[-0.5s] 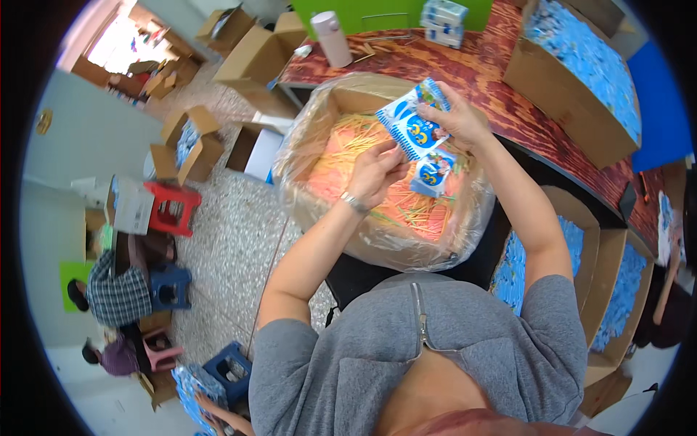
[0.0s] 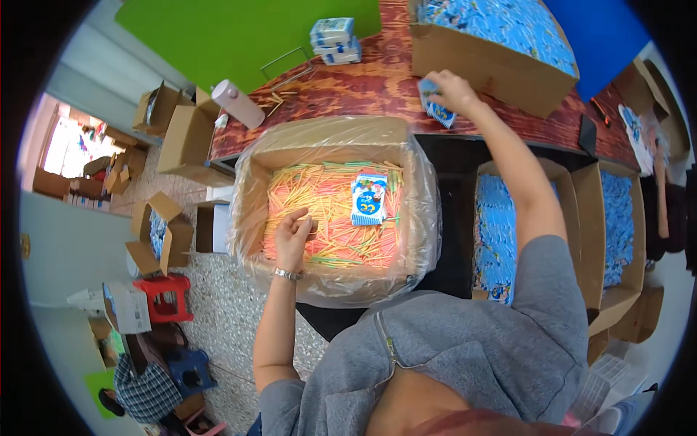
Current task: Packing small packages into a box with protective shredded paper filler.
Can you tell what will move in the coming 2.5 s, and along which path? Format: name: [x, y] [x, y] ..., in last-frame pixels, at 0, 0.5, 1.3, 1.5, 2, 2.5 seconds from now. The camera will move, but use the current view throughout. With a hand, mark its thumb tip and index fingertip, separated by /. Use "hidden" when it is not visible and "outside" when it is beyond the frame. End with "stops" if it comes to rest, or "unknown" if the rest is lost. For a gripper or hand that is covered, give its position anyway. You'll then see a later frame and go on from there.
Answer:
stack of blue and white packets: [437, 104] [536, 183] [481, 295] [477, 295] [475, 294] hidden
left hand: [309, 218]/[307, 211] [302, 215]/[303, 211] [300, 215]/[301, 212] [298, 216]/[299, 213] [302, 216]/[303, 212] [291, 214]/[295, 219]
right hand: [432, 98]/[429, 79] [540, 181]/[548, 162] [484, 289]/[499, 281] [480, 290]/[497, 279] [470, 305]/[479, 307] [495, 295]/[492, 295]

